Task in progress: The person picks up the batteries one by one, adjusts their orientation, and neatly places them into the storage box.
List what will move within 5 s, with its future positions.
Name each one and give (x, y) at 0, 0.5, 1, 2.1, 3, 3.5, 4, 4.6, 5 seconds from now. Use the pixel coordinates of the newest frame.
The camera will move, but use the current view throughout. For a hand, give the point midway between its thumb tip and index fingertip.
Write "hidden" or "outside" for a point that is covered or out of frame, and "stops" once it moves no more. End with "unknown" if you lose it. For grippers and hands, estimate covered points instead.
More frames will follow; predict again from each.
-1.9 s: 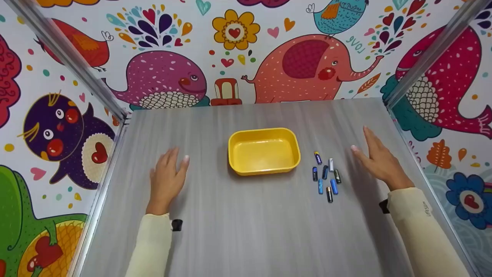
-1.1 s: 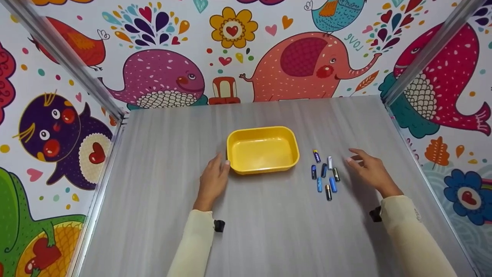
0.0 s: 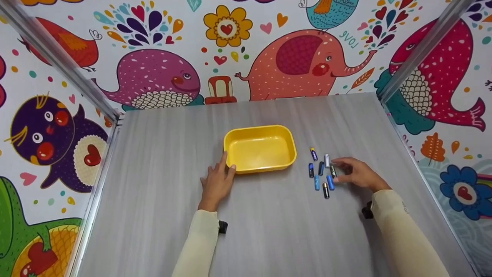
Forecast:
black and green battery: (333, 172) (333, 172) (333, 172) (333, 172) (333, 172) (333, 170) (333, 165) (310, 151) (283, 146)
right hand: (331, 174) (332, 174) (331, 175) (331, 176) (331, 175) (331, 175) (331, 170) (308, 155) (281, 150)

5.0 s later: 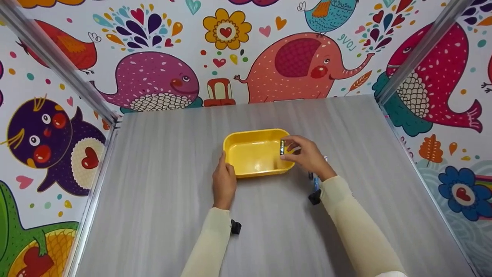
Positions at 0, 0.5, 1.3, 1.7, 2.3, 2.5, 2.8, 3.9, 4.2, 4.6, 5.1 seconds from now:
black and green battery: (282, 148) (259, 148) (239, 153) (234, 157) stops
right hand: (280, 152) (257, 152) (236, 158) (231, 163) (232, 164) (232, 165) (231, 165) (254, 139) (277, 135) (304, 139) (322, 149)

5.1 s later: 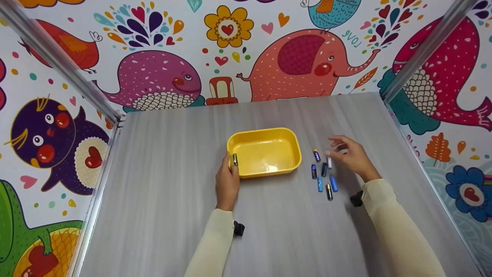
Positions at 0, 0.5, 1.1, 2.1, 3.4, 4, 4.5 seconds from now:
white battery: (330, 162) (330, 162) (329, 161) (329, 161) (318, 149) (300, 144) (280, 142)
right hand: (325, 148) (329, 159) (328, 164) (326, 166) (316, 153) (298, 148) (279, 146)

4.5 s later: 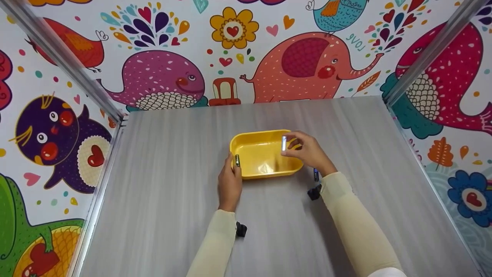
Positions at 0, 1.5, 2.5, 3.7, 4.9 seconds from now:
white battery: (284, 144) (246, 154) (241, 158) stops
right hand: (282, 148) (244, 158) (239, 164) (240, 165) (264, 142)

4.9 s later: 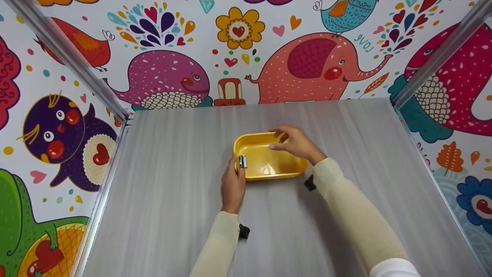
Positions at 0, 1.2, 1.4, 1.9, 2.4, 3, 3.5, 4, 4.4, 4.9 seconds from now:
dark blue battery: (331, 175) (331, 175) (331, 175) (331, 175) (331, 175) (331, 175) (332, 174) (332, 170) (325, 162) (304, 151)
right hand: (268, 143) (329, 166) (330, 172) (330, 177) (329, 179) (329, 179) (330, 179) (330, 174) (323, 167) (303, 155)

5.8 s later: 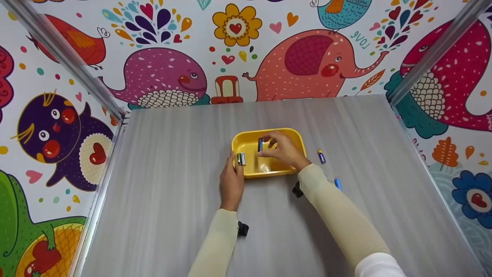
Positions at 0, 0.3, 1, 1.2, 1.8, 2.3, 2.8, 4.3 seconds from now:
dark blue battery: (260, 145) (253, 147) (247, 155) stops
right hand: (258, 150) (251, 152) (245, 160) (245, 161) (246, 163) (245, 163) (247, 152) (312, 148)

